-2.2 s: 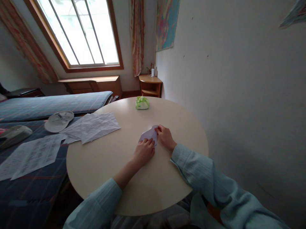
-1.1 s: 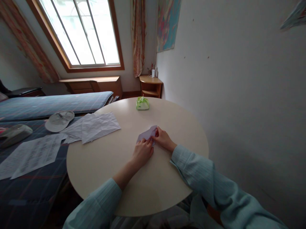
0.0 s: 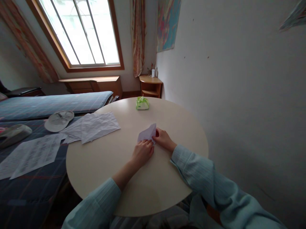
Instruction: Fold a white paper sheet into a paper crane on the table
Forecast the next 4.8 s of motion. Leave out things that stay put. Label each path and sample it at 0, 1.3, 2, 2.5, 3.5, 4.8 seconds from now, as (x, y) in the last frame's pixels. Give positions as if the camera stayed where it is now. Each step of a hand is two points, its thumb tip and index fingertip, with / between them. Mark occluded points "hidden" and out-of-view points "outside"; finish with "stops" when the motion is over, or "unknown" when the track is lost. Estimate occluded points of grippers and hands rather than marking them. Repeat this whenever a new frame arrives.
folded white origami paper: (149, 135) (156, 137) (158, 136) stops
left hand: (153, 147)/(154, 145) (154, 154)/(160, 147) (150, 146)/(154, 145) (144, 141)/(146, 142) (145, 148)/(144, 142) (146, 149)/(146, 145)
right hand: (153, 137)/(153, 135) (150, 136)/(148, 134) (150, 138)/(151, 138) stops

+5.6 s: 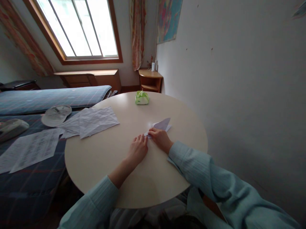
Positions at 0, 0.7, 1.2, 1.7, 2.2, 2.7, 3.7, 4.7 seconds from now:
left hand: (145, 144)/(147, 137) (145, 145)/(148, 138) (146, 145)/(148, 142) (144, 146)/(149, 142) (145, 146)/(149, 141) (146, 140)/(150, 136) (150, 144)/(154, 141) (151, 147)/(154, 143)
right hand: (150, 135)/(148, 136) (152, 132)/(150, 129) (152, 132)/(151, 132) (150, 132)/(151, 132) (150, 132)/(151, 132) (149, 132)/(151, 132) (151, 130)/(152, 131) (149, 129)/(150, 127)

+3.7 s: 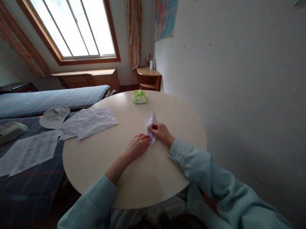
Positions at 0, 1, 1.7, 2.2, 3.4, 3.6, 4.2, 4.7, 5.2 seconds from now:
folded white origami paper: (152, 129) (152, 130) (151, 129) (151, 131) (146, 138) stops
left hand: (148, 144)/(153, 140) (150, 146)/(153, 142) (150, 146)/(153, 141) (149, 142)/(152, 141) (143, 141)/(143, 132) (141, 140)/(142, 130) (141, 139)/(142, 131) (142, 139)/(142, 132) (142, 136)/(143, 135)
right hand: (149, 129)/(151, 130) (147, 128)/(148, 126) (150, 131)/(151, 124) (149, 132)/(151, 132) (147, 140)/(145, 132) (149, 137)/(147, 131) (143, 136)/(144, 136) stops

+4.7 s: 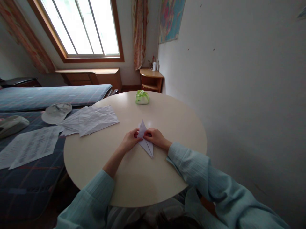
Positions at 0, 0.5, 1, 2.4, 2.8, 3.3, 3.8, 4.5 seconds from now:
folded white origami paper: (145, 138) (146, 138) (145, 138) (146, 137) (146, 137) (146, 137) (149, 141) (144, 132)
left hand: (142, 139)/(143, 132) (143, 136)/(143, 136) (142, 132)/(142, 132) (143, 137)/(140, 137) (143, 135)/(141, 129) (143, 136)/(146, 130) (153, 142)/(150, 132) (139, 137)/(145, 133)
right hand: (144, 137)/(144, 137) (145, 137)/(145, 137) (145, 137)/(146, 137) (148, 131)/(149, 129) (148, 133)/(149, 130) (148, 134)/(147, 131) (148, 132)/(145, 129) (152, 129)/(149, 125)

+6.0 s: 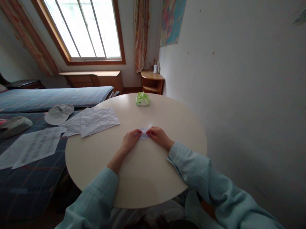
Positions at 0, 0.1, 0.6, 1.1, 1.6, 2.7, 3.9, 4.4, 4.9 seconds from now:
left hand: (140, 134)/(142, 133) (140, 135)/(143, 134) (139, 136)/(142, 136) (142, 138)/(146, 137) (145, 141)/(149, 137) (142, 136)/(145, 135) (143, 137)/(146, 137) (142, 137)/(145, 137) (142, 138)/(145, 133)

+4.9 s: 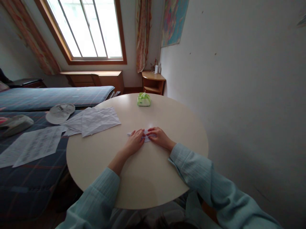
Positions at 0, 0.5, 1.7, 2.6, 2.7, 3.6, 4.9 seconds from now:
folded white origami paper: (146, 135) (146, 135) (146, 136) (146, 135) (146, 135) (142, 127) (148, 130)
left hand: (143, 139)/(146, 134) (143, 138)/(146, 137) (143, 137)/(145, 136) (144, 139)/(146, 137) (144, 138)/(147, 138) (143, 130)/(141, 128) (148, 133)/(149, 130)
right hand: (149, 137)/(146, 136) (149, 137)/(146, 136) (150, 136)/(148, 137) (149, 137)/(149, 139) (148, 137)/(149, 138) (149, 130)/(152, 128) (147, 132)/(152, 123)

